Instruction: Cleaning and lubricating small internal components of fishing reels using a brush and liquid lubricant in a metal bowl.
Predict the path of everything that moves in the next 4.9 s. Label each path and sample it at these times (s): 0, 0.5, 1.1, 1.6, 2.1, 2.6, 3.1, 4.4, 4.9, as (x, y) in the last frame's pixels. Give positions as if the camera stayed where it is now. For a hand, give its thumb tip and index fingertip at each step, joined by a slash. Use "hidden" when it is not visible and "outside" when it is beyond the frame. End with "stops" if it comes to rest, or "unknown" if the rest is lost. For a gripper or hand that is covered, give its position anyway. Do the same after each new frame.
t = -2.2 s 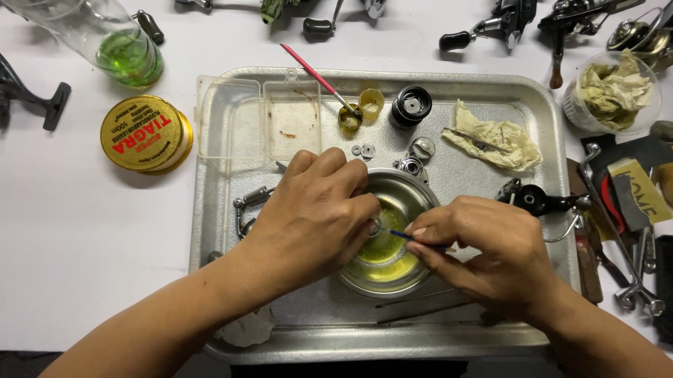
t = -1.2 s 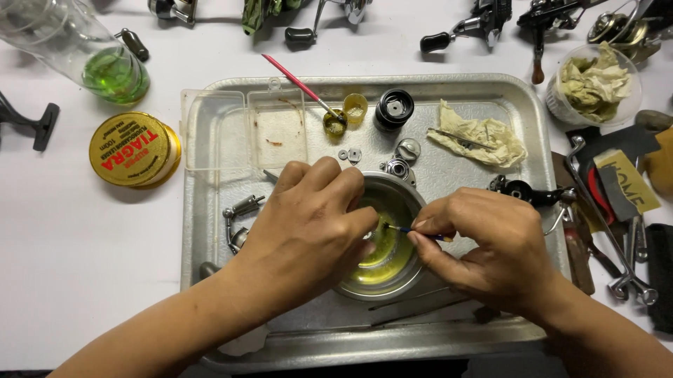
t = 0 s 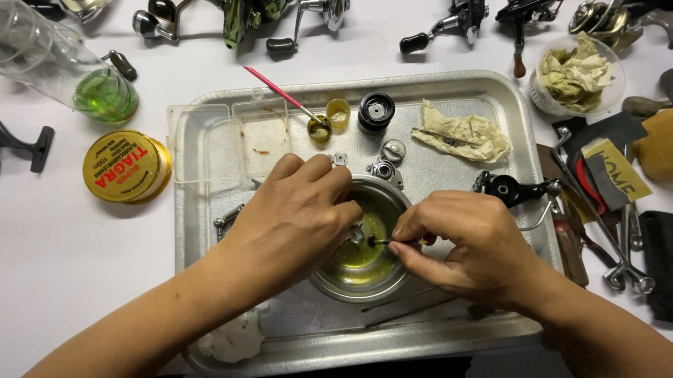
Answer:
blue-handled small brush: (400, 242) (396, 241) (395, 241) (395, 234) (389, 231) (384, 242) (388, 239) stops
left hand: (346, 216)/(338, 221) (360, 244)/(340, 236) (361, 232)/(345, 240) (346, 246)/(338, 239) (343, 249)/(341, 231) (348, 249)/(338, 231) (337, 242)/(336, 239) (337, 234)/(344, 227) (354, 249)/(339, 230)
right hand: (390, 243)/(408, 245) (387, 245)/(403, 245) (387, 245)/(401, 245) (389, 240)/(403, 240) (383, 237)/(394, 233) (381, 250)/(398, 246) (386, 241)/(402, 243) (382, 235)/(396, 235) (387, 239)/(398, 236)

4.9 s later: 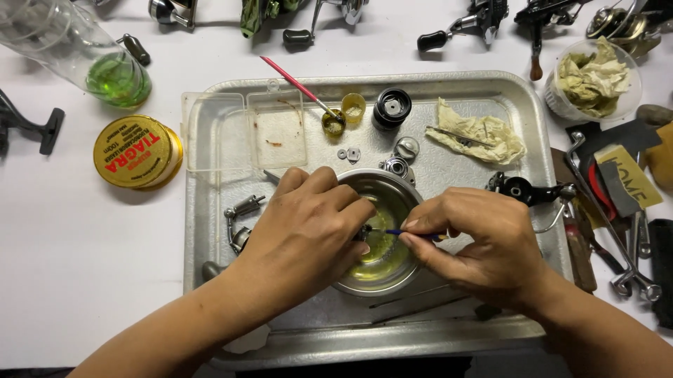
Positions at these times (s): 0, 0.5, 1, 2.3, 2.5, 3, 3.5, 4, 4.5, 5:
left hand: (365, 245)/(352, 226) (366, 222)/(362, 228) (359, 243)/(351, 232) (362, 221)/(364, 223) (367, 246)/(366, 224) (357, 221)/(368, 218) (352, 217)/(373, 198) (355, 224)/(366, 219) (357, 224)/(370, 220) (365, 225)/(361, 225)

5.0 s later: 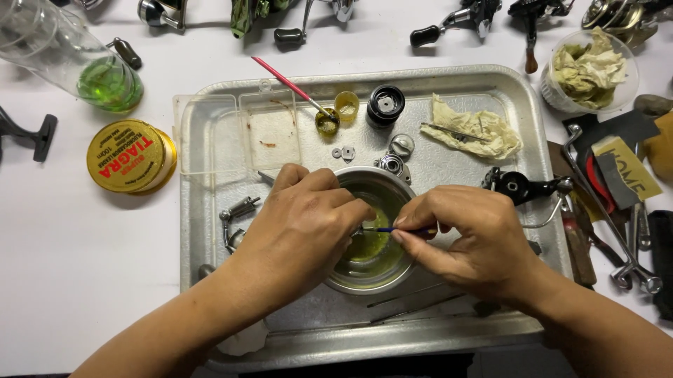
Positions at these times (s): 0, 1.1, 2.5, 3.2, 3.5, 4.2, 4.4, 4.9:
blue-handled small brush: (394, 230) (404, 222) (410, 221) (412, 239) (408, 252) (402, 248) (404, 238) (407, 242)
small silver reel gear with shaft: (355, 232) (358, 236) (370, 242) (358, 227) (358, 228) (352, 232) stops
left hand: (360, 224)/(356, 224) (357, 243)/(342, 237) (363, 226)/(351, 234) (352, 239)/(343, 222) (347, 233)/(344, 221) (343, 224)/(350, 217) (343, 226)/(350, 219) (344, 234)/(357, 220)
right hand: (393, 233)/(406, 235) (402, 223)/(416, 226) (407, 223)/(422, 225) (404, 242)/(422, 243) (399, 256)/(421, 256) (398, 256)/(416, 251) (400, 245)/(418, 245) (399, 245)/(422, 248)

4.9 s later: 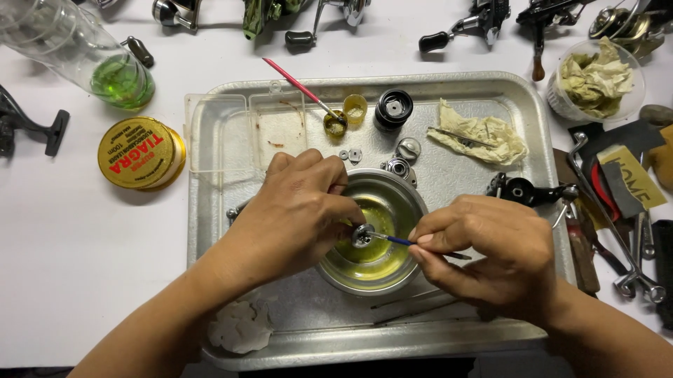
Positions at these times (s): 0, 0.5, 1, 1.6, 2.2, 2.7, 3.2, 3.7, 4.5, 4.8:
blue-handled small brush: (415, 245) (441, 236) (423, 257) (428, 248) (402, 249) (416, 258) (414, 263) (419, 248) (428, 235) (412, 221)
small silver reel gear with shaft: (362, 235) (363, 237) (366, 234) (364, 237) (355, 226) (362, 230) (364, 237) (361, 238) (355, 212) (364, 216)
left hand: (351, 236)/(364, 222) (353, 241)/(365, 226) (357, 240)/(363, 225) (353, 241)/(364, 226) (343, 223)/(343, 220) (354, 234)/(352, 223) (355, 237)/(361, 224) (347, 230)/(362, 227) (331, 197)/(328, 218) (359, 213)/(344, 217)
right hand: (408, 247)/(430, 251) (442, 229)/(461, 235) (420, 258)/(445, 262) (429, 250)/(452, 257) (391, 254)/(415, 255) (408, 262)/(435, 264) (403, 266)/(428, 267) (411, 250)/(436, 257) (419, 231)/(441, 239) (410, 226)/(421, 218)

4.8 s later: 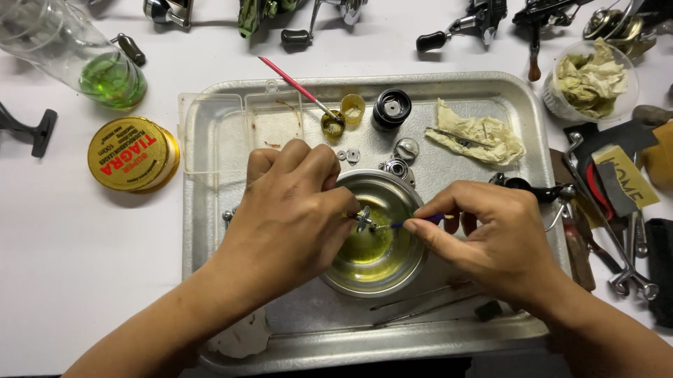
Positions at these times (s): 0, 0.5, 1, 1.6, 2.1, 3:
blue-handled small brush: (410, 223) (408, 209) (438, 234) (472, 259) (637, 216) (598, 95)
small silver reel gear with shaft: (362, 218) (363, 214) (440, 183) (484, 131) (484, 128) hidden
round steel bowl: (370, 233) (370, 233) (383, 265) (429, 287) (576, 244) (546, 109)
crumpled stained tissue: (476, 138) (476, 138) (476, 138) (476, 138) (491, 145) (469, 182)
left hand: (356, 215)/(341, 219) (353, 217)/(351, 207) (435, 184)/(427, 171) (470, 103)/(461, 126) (472, 134)/(454, 146) (455, 211)/(435, 209)
right hand: (408, 228)/(419, 220) (405, 217)/(417, 208) (427, 238)/(449, 241) (468, 269)/(493, 275) (636, 230)/(661, 233) (595, 101)/(623, 102)

